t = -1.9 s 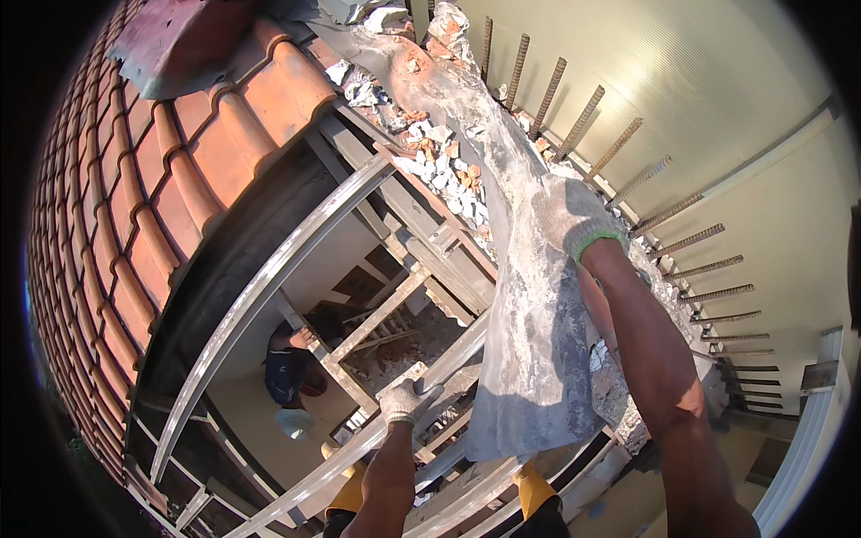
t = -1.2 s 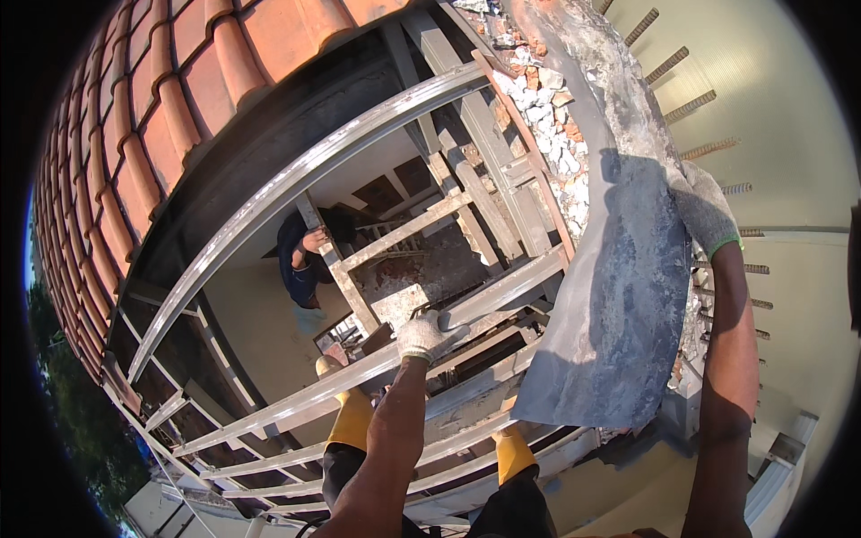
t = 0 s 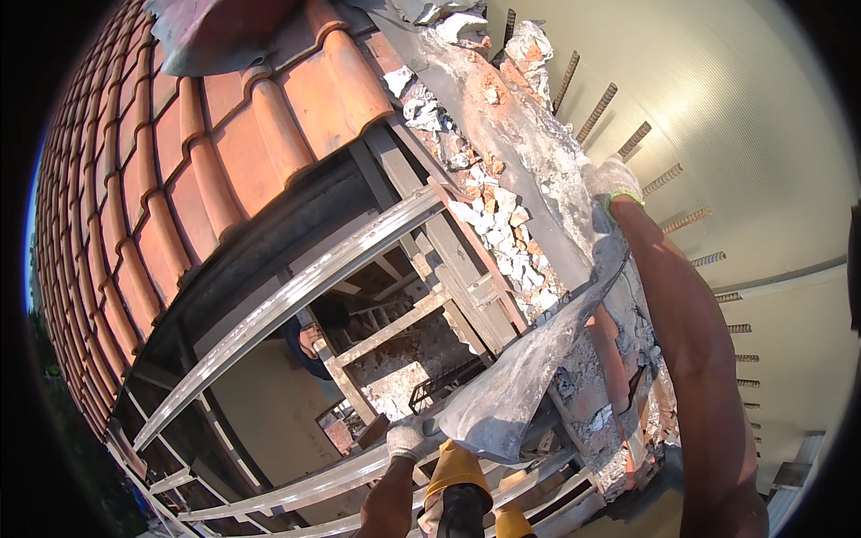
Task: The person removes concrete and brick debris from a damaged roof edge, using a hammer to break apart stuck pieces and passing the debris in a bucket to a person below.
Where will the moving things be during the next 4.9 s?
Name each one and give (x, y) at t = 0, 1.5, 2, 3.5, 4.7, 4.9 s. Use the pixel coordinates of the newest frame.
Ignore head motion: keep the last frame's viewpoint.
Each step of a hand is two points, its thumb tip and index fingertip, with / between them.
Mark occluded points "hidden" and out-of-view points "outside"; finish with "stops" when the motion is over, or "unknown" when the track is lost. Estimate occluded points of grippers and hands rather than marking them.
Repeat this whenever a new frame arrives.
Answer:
gray flashing sheet: (592, 276) (598, 252) (598, 251) (589, 238) stops
flat concrete fragment: hidden hidden hidden (487, 105) (482, 81) (429, 100)
left hand: (448, 436)/(426, 422) (483, 125)/(451, 131) (476, 123)/(461, 141) (387, 96)/(374, 72) (400, 97)/(387, 75) (389, 99)/(377, 79)
right hand: (583, 163)/(605, 169) (569, 143)/(572, 147) (553, 131)/(561, 130) (487, 101)/(504, 86) (489, 114)/(497, 115) (468, 120)/(466, 113)

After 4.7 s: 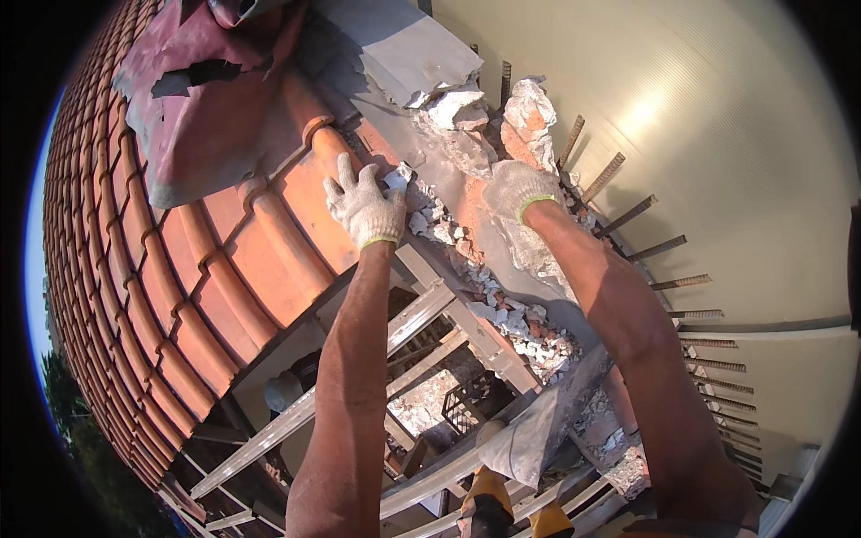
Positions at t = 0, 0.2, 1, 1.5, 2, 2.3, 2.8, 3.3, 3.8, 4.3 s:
gray flashing sheet: (581, 343) (581, 343) (581, 343) (589, 317) (588, 320) (593, 315) (591, 363) stops
flat concrete fragment: (474, 159) (423, 198) hidden hidden hidden hidden hidden hidden hidden hidden
left hand: (392, 192)/(374, 168) (381, 195)/(364, 174) (390, 182)/(386, 155) (405, 158)/(410, 137) (410, 149)/(410, 142) (425, 140)/(425, 138) (375, 332)/(370, 325) (433, 497)/(429, 492) (429, 491)/(419, 488) (627, 474)/(621, 460)
right hand: (485, 199)/(492, 192) (465, 217)/(462, 203) (425, 189)/(439, 164) (440, 173)/(441, 171) (434, 164)/(437, 162) (444, 158)/(449, 149) (547, 274)/(540, 254) outside (678, 421)/(668, 426) (683, 423)/(677, 423)

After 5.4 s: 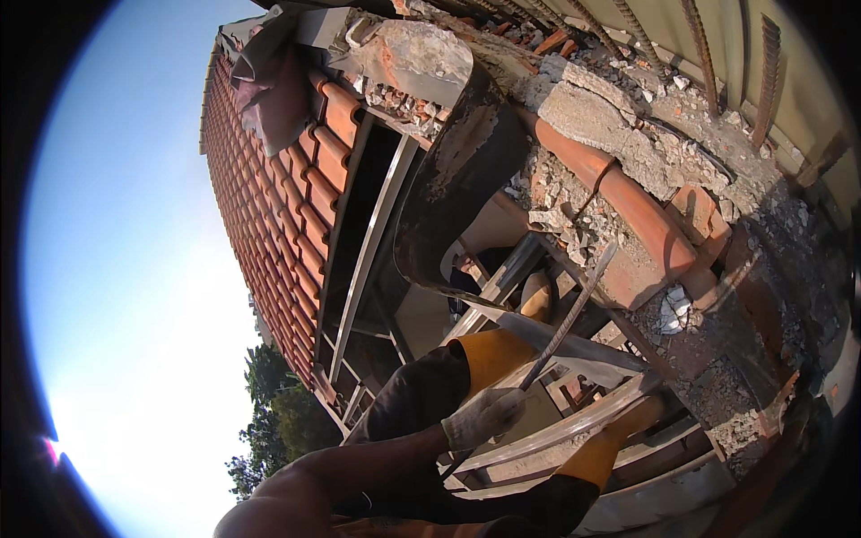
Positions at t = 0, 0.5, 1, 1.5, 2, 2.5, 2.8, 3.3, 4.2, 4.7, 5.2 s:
long steel chisel: (545, 356) (591, 374) (612, 367) (662, 440) (656, 419) (611, 441) (591, 474) (549, 534) (503, 526) (495, 520) (504, 530)
white and red bucket: hidden hidden (349, 308) (406, 302) (441, 316) (394, 298) (371, 330) (386, 292) (676, 526) (659, 533) (674, 531)
left hand: (520, 401)/(508, 425) (560, 415)/(559, 428) (507, 396)/(523, 362) (412, 335)/(387, 331) (471, 311)/(468, 315) (401, 326)/(399, 327) (347, 353)/(340, 347) (279, 441)/(273, 411) outside outside/(667, 529) outside/(675, 536)
right hand: (788, 391)/(793, 387) (793, 400)/(792, 409) (569, 455)/(584, 456) (617, 537)/(642, 537) (596, 516)/(627, 529) (568, 515)/(592, 524) (558, 529)/outside outside (473, 526)/(461, 526) (467, 520)/(457, 517) (486, 530)/(470, 531)

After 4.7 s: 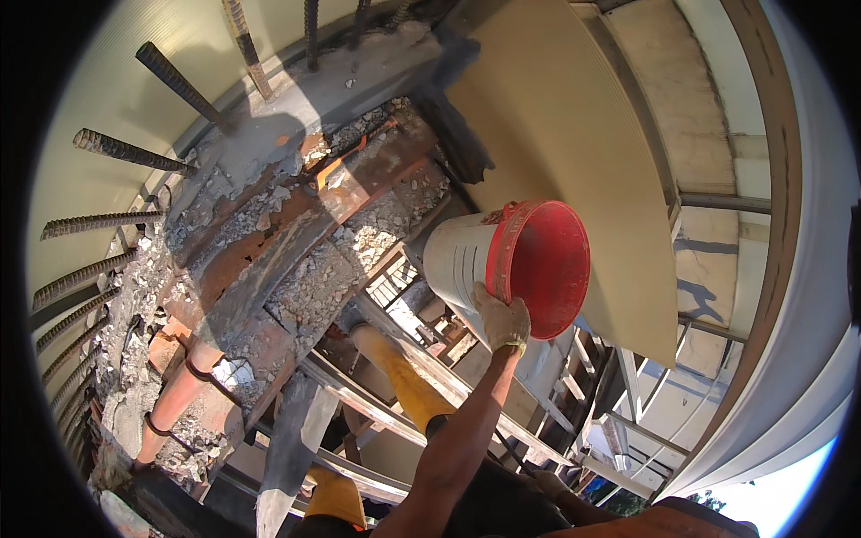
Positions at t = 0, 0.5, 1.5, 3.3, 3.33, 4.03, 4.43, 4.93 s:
long steel chisel: (511, 453) (516, 447) (514, 398) outside outside hidden hidden hidden
white and red bucket: (509, 266) (505, 246) (484, 273) stops
hammer with black and orange handle: (350, 157) (350, 157) (350, 157) hidden hidden (249, 426) (238, 510) hidden
left hand: (516, 296)/(479, 283) (525, 279)/(488, 268) (468, 311)/(428, 299) outside outside unknown
right hand: (518, 478)/(524, 480) (518, 465)/(531, 470) (542, 435)/(551, 436) (376, 155)/(377, 158) (375, 166)/(377, 169) (287, 461)/(292, 457) outside unknown

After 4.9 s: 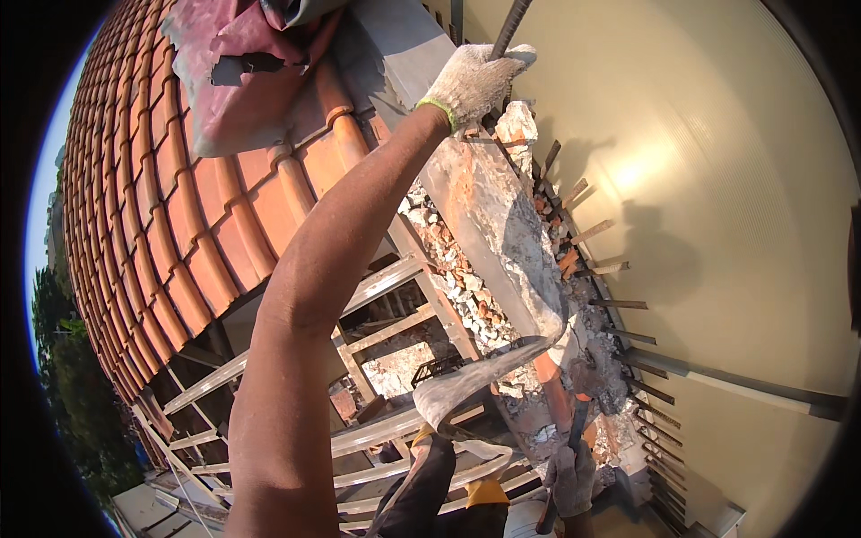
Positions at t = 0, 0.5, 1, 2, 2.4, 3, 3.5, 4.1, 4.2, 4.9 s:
long steel chisel: (495, 56) (493, 55) (489, 75) (529, 84) (391, 97) (508, 95) (434, 72) (488, 65) (492, 66) (500, 66)
hammer with black and orange handle: (576, 433) (678, 180) (598, 39) (732, 158) (729, 246) (665, 267) (666, 273) (798, 160) (832, 190) (607, 90)
left hand: (518, 64)/(518, 70) (532, 57)/(509, 87) (502, 85)/(495, 97) (562, 100)/(523, 111) (373, 57)/(397, 83) (539, 115)/(512, 125) (452, 50)/(453, 67) (511, 76)/(522, 72) (515, 76)/(525, 72) (524, 82)/(524, 83)
right hand: (562, 447)/(563, 456) (646, 268)/(651, 262) (618, 169)/(606, 130) (712, 251)/(686, 269) (699, 305)/(691, 303) (648, 325)/(654, 321) (643, 330)/(648, 324) (745, 254)/(730, 227) (762, 260)/(761, 222) (626, 204)/(609, 148)

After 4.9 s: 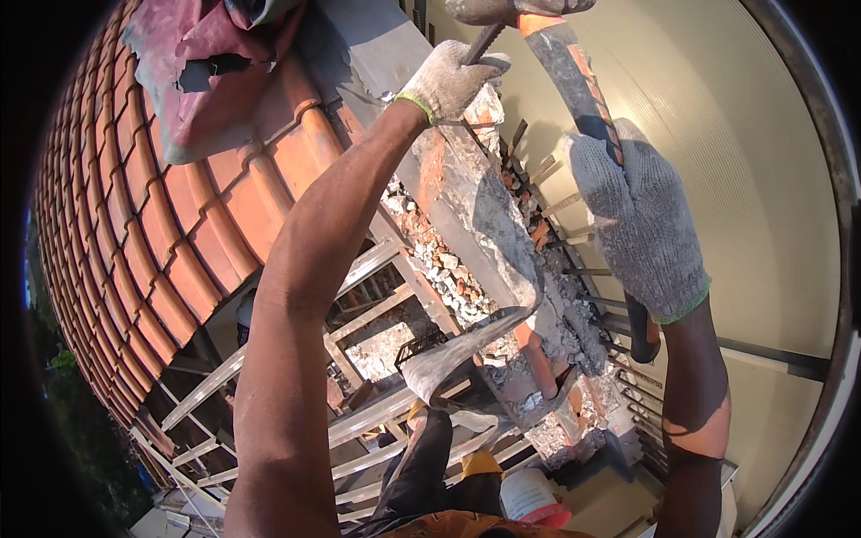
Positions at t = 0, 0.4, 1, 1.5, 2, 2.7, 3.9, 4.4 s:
long steel chisel: (471, 56) (391, 58) (465, 47) (458, 57) (321, 146) (378, 71) (292, 103) (428, 53)
hammer with black and orange handle: (579, 94) (654, 146) (816, 125) (563, 96) (657, 206) (650, 205) (638, 166) (653, 239)
left hand: (495, 72)/(495, 72) (412, 32)/(420, 41) (489, 63)/(494, 63) (487, 70)/(480, 77) (282, 115)/(308, 125) (411, 54)/(409, 73) (266, 68)/(274, 88) (458, 39)/(437, 70)
right hand: (595, 188)/(578, 139) (627, 217)/(636, 186) (694, 186)/(713, 121) (577, 186)/(578, 132) (639, 267)/(641, 263) (634, 270)/(630, 260) (606, 255)/(616, 232) (639, 297)/(636, 299)

